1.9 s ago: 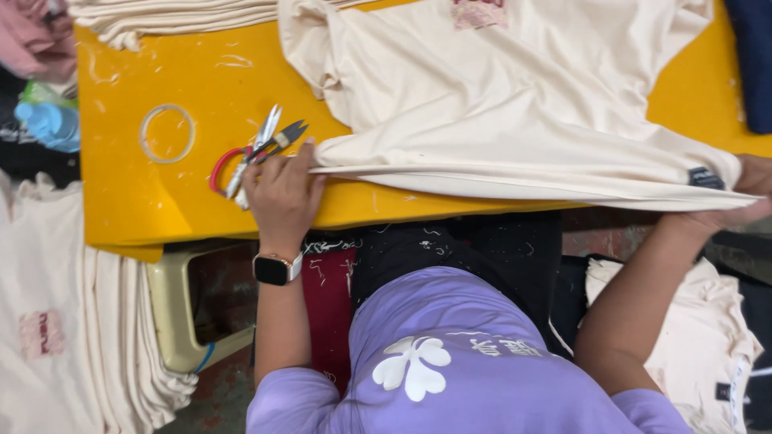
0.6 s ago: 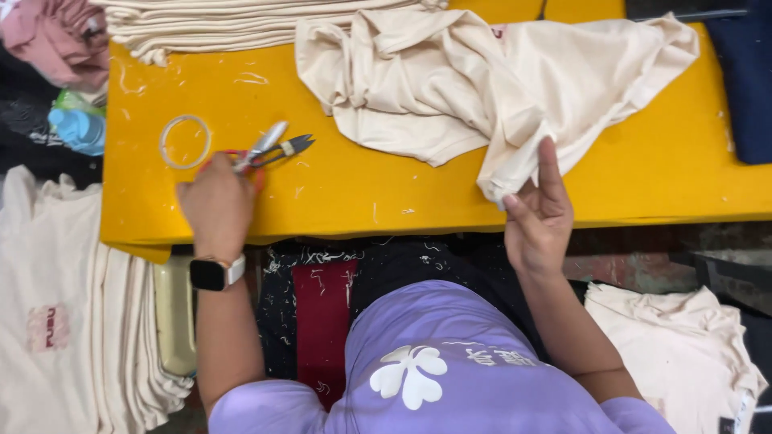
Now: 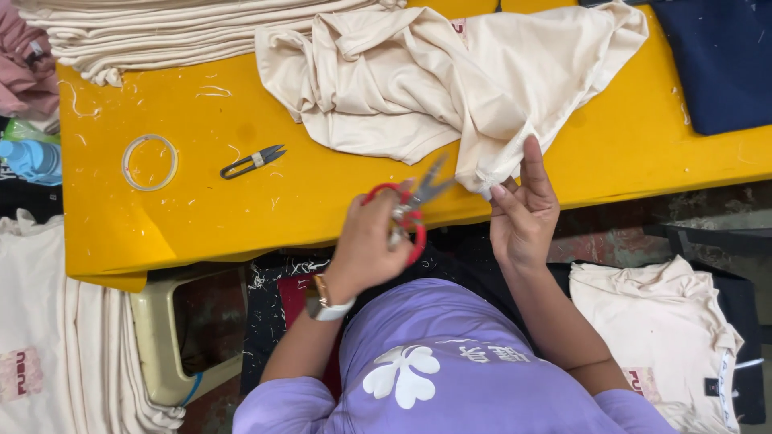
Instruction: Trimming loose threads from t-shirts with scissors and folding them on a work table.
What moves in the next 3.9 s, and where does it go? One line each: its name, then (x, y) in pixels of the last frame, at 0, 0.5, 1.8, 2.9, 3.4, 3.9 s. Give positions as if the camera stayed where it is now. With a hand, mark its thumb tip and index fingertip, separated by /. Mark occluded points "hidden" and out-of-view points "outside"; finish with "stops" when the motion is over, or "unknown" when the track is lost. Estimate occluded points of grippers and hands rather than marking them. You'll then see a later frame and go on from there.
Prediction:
red-handled scissors: (407, 211) (446, 212) (458, 163) (408, 176) (401, 183) (428, 163)
left hand: (408, 239)/(408, 198) (436, 246)/(444, 201) (458, 182)/(462, 158) (399, 195)/(402, 166) (389, 203)/(394, 183) (444, 179)/(437, 163)
right hand: (493, 190)/(531, 144) (488, 199)/(534, 154) (478, 191)/(504, 149) (478, 191)/(500, 151) (474, 191)/(499, 148) (474, 190)/(494, 155)

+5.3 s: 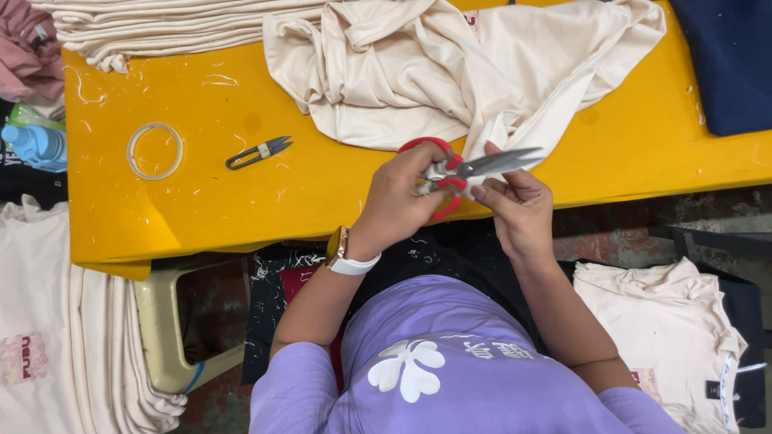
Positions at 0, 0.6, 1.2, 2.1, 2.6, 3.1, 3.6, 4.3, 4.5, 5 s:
red-handled scissors: (456, 172) (466, 173) (437, 152) (437, 158) (451, 165) (435, 161) (435, 161) (455, 183) (408, 155) (429, 206)
left hand: (452, 189)/(448, 160) (463, 190)/(459, 162) (452, 180)/(446, 158) (454, 181)/(443, 159) (462, 189)/(454, 162) (457, 188)/(449, 157) (458, 189)/(448, 158) (451, 196)/(445, 178) (432, 174)/(418, 158) (424, 228)/(425, 193)
right hand: (473, 192)/(490, 153) (470, 192)/(490, 153) (476, 192)/(495, 153) (479, 194)/(497, 155) (477, 196)/(497, 155) (480, 198)/(498, 158) (480, 198)/(498, 158) (476, 198)/(495, 157) (483, 196)/(504, 153) (487, 195)/(520, 149)

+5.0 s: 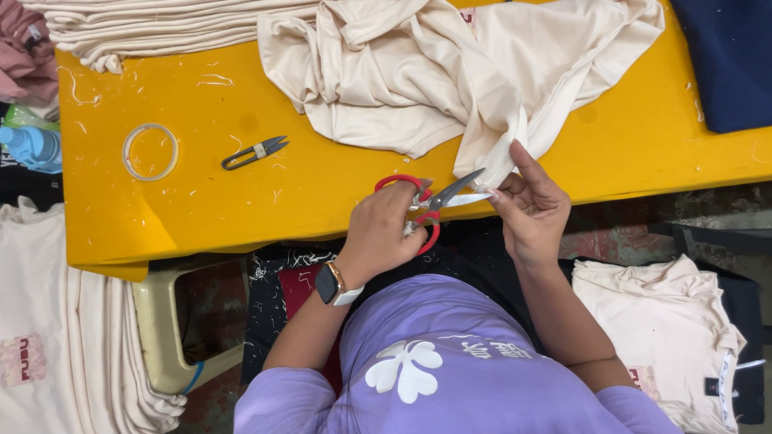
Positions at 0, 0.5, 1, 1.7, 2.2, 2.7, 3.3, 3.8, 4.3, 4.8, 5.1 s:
red-handled scissors: (427, 206) (431, 202) (471, 194) (426, 178) (419, 198) (423, 220) (437, 219) stops
left hand: (422, 228)/(423, 193) (433, 220)/(429, 206) (465, 198)/(464, 180) (455, 192)/(433, 180) (436, 212)/(420, 197) (418, 252)/(415, 223) (426, 251)/(428, 217) (425, 250)/(428, 218) stops
right hand: (485, 195)/(518, 148) (483, 191)/(514, 147) (479, 197)/(504, 154) (472, 196)/(478, 154) (462, 189)/(469, 149) (474, 192)/(494, 150) (472, 196)/(502, 152) (474, 192)/(502, 153) (474, 196)/(501, 156) stops

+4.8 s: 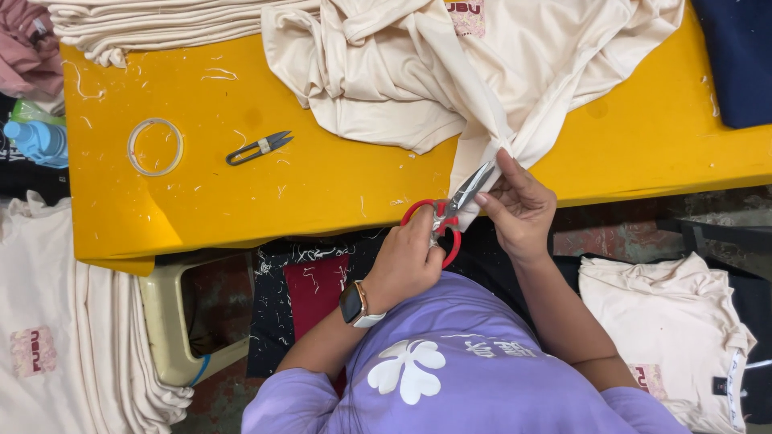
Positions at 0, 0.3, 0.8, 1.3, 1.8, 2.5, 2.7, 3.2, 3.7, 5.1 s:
right hand: (477, 197)/(506, 153) (481, 192)/(504, 156) (482, 191)/(502, 159) (481, 190)/(502, 157) (475, 194)/(501, 153) (479, 195)/(501, 157) (482, 192)/(504, 156) (488, 188)/(507, 152) (482, 191)/(509, 146) (496, 185)/(515, 150)

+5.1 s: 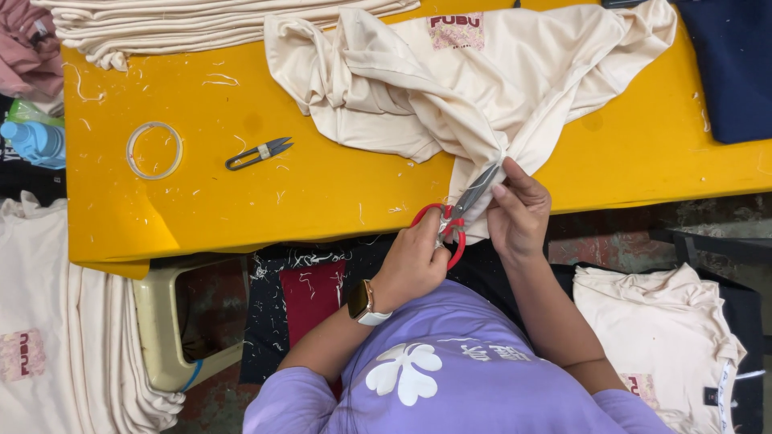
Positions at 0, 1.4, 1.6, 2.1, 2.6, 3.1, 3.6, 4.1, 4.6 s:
red-handled scissors: (454, 217) (410, 200) (415, 216) (428, 216) (436, 215) (440, 216) (440, 217) (439, 220) (428, 220)
left hand: (439, 251)/(444, 222) (428, 223)/(419, 202) (410, 245)/(406, 219) (417, 248)/(419, 221) (424, 249)/(424, 218) (428, 250)/(427, 220) (427, 250)/(427, 220) (425, 252)/(429, 224) (420, 253)/(421, 224)
right hand: (493, 195)/(512, 161) (453, 189)/(469, 142) (449, 192)/(474, 141) (454, 195)/(482, 148) (464, 197)/(489, 154) (467, 198)/(492, 157) (470, 196)/(495, 154) (478, 192)/(498, 159) (472, 190)/(500, 144)

